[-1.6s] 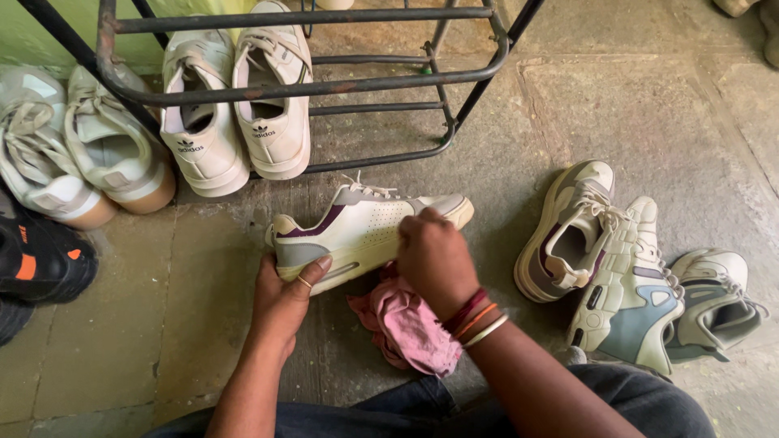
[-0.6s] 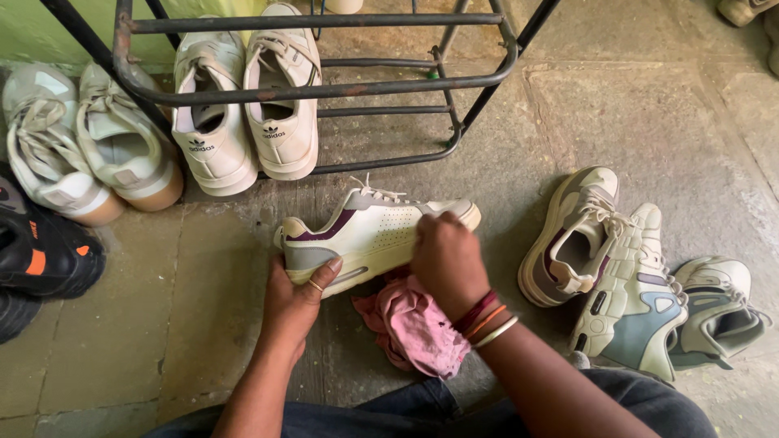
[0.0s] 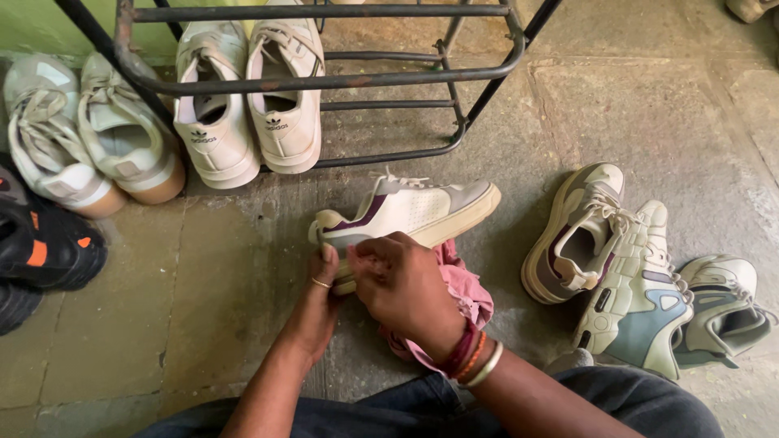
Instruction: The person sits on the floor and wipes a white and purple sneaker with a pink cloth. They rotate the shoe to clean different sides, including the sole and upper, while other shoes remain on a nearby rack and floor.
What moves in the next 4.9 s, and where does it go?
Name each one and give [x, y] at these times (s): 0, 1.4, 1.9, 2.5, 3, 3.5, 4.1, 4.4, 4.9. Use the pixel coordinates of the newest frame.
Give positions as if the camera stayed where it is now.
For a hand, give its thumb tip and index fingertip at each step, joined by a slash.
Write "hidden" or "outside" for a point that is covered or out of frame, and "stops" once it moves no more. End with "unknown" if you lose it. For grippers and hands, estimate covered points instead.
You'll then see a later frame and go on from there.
white, grey and purple sneaker: [402, 219] [427, 223] [432, 231] [444, 284] [425, 266] [428, 258] [435, 254] [436, 259] [433, 261]
pink cloth: [453, 298] [396, 302] [387, 295] [400, 346] [381, 320] [392, 316] [390, 315] [402, 321] [399, 326]
left hand: [326, 250]/[352, 240] [303, 242]/[284, 244] [313, 248]/[321, 251] [353, 276]/[325, 234] [305, 244]/[307, 237] [332, 246]/[331, 247] [309, 251]/[313, 237] [342, 258]/[332, 233] [329, 258]/[333, 251]
right hand: [354, 263]/[359, 253] [397, 225]/[407, 207] [394, 230]/[409, 214] [380, 278]/[399, 265] [385, 268]/[400, 249] [370, 265]/[398, 249] [382, 271]/[392, 233] [374, 275]/[377, 236] [367, 278]/[375, 242]

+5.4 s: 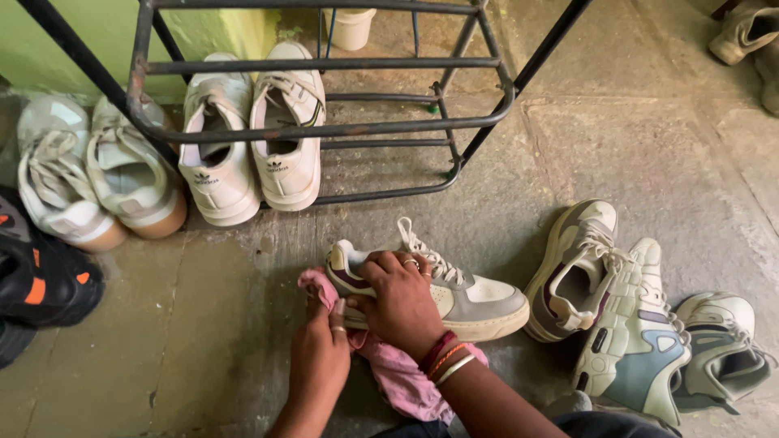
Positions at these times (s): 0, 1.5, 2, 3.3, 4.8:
left hand: [340, 304]/[338, 290] [320, 282]/[327, 282] [349, 311]/[339, 298] [355, 316]/[348, 303] [326, 280]/[320, 276]
right hand: [352, 302]/[360, 271] [353, 304]/[357, 274] [354, 302]/[358, 273] [359, 307]/[357, 267] [371, 302]/[360, 262]

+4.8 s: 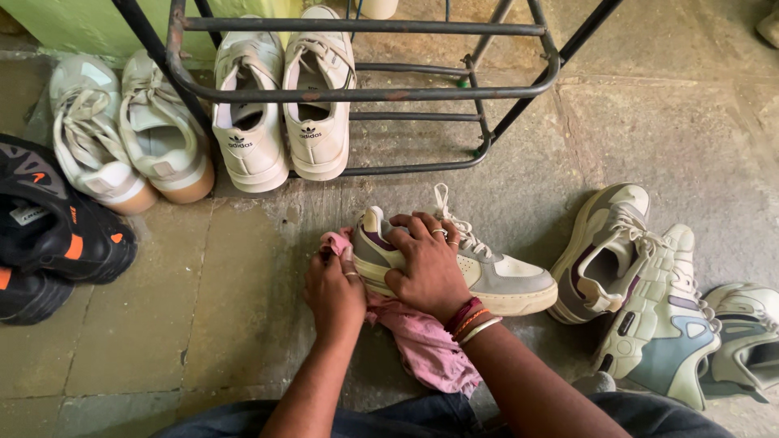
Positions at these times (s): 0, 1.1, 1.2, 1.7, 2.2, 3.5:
left hand: [349, 254]/[343, 249] [359, 261]/[363, 259] [351, 254]/[357, 253] [348, 256]/[347, 251] [364, 267]/[357, 268] [314, 251]/[332, 245]
right hand: [397, 276]/[387, 236] [398, 275]/[391, 236] [395, 275]/[389, 238] [392, 278]/[388, 239] [396, 266]/[389, 231] [401, 294]/[397, 262]

